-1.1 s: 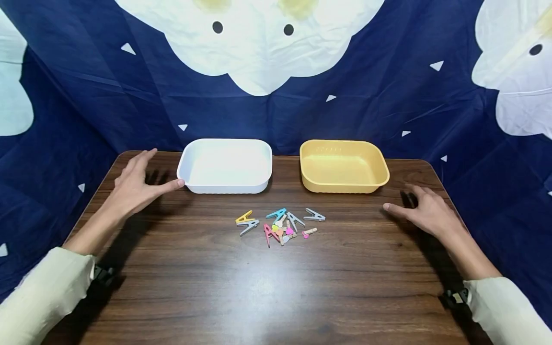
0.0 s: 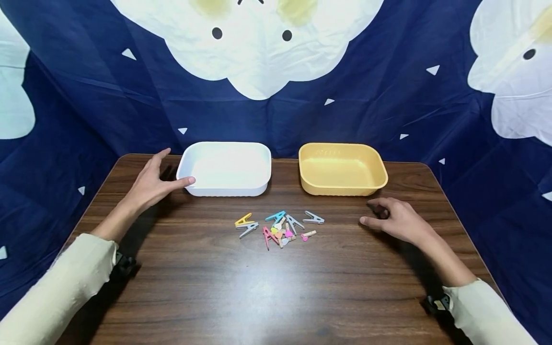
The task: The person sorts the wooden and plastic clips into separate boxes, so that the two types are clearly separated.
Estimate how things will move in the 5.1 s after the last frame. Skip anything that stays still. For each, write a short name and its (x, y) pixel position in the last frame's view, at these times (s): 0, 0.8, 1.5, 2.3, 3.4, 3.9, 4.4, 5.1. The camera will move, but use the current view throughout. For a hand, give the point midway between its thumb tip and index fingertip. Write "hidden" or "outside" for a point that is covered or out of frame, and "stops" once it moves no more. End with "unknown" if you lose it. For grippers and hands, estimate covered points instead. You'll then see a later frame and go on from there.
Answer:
gray plastic clip: (313, 218) (313, 218) (313, 218) (313, 217) (313, 217) (306, 211) (290, 201) (269, 189)
left hand: (171, 162) (175, 161) (180, 162) (186, 162) stops
right hand: (357, 211) (330, 213) (312, 220) (308, 222) (307, 221) (302, 215) (286, 206) (263, 195)

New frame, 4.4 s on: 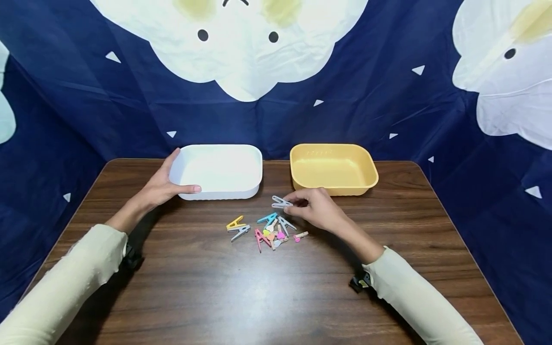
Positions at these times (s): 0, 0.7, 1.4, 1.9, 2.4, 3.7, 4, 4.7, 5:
gray plastic clip: (281, 202) (259, 191) (250, 179) (240, 171) (230, 165) (228, 182) stops
right hand: (277, 208) (253, 197) (245, 182) (236, 174) (226, 169) (218, 165) (218, 170) (223, 183) (228, 187)

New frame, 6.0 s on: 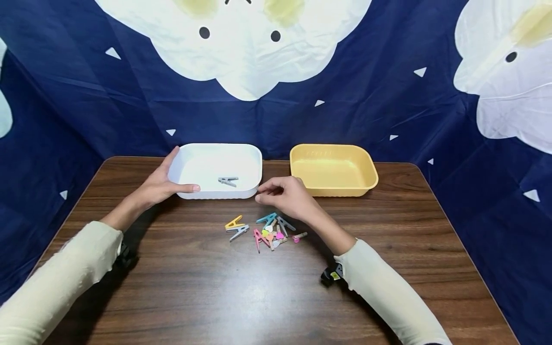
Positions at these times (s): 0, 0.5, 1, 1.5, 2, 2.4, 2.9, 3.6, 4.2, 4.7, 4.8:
gray plastic clip: (285, 224) (285, 224) (285, 224) (285, 224) (285, 224) (285, 225) (284, 224) (282, 220) (273, 214) (265, 204) (263, 202)
right hand: (250, 196) (262, 202) (276, 210) (284, 218) (284, 227) (284, 228) (284, 227) (284, 221) (274, 216) (265, 205) (263, 203)

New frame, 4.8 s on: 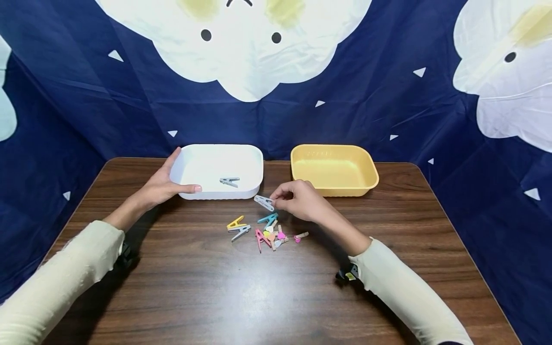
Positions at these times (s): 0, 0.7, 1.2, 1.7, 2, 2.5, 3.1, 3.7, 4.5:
gray plastic clip: (265, 202) (253, 186) (245, 176) (239, 170) (240, 168) (237, 161) (234, 155) (244, 170) (244, 170)
right hand: (265, 203) (253, 187) (245, 177) (239, 171) (239, 169) (237, 163) (232, 157) (233, 162) (238, 175)

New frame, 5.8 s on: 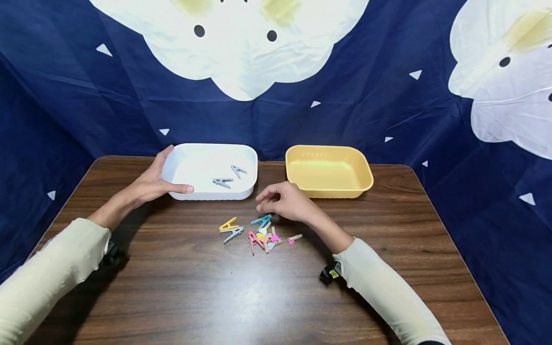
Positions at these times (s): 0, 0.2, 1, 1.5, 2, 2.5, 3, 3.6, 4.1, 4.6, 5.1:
turquoise plastic clip: (262, 220) (262, 220) (263, 219) (262, 220) (260, 220) (258, 214) (252, 211) (246, 204) (241, 198) (240, 186) (234, 173)
right hand: (249, 207) (254, 212) (261, 219) (260, 219) (260, 219) (259, 214) (253, 211) (247, 205) (242, 197) (241, 186) (236, 175)

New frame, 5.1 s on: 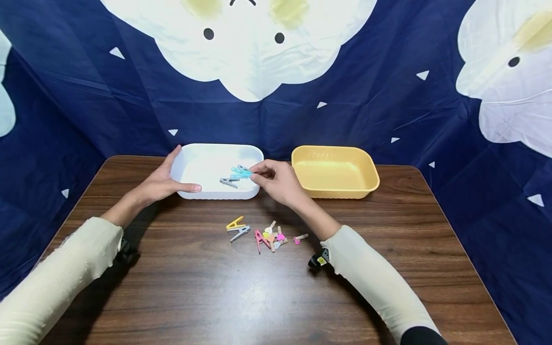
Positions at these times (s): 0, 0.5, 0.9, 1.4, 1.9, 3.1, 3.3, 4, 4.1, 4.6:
turquoise plastic clip: (241, 173) (236, 168) (233, 165) (230, 160) (223, 156) (226, 168) stops
right hand: (243, 175) (237, 170) (234, 166) (231, 161) (224, 156) (227, 161) (228, 164) (232, 177) (234, 182) (247, 196)

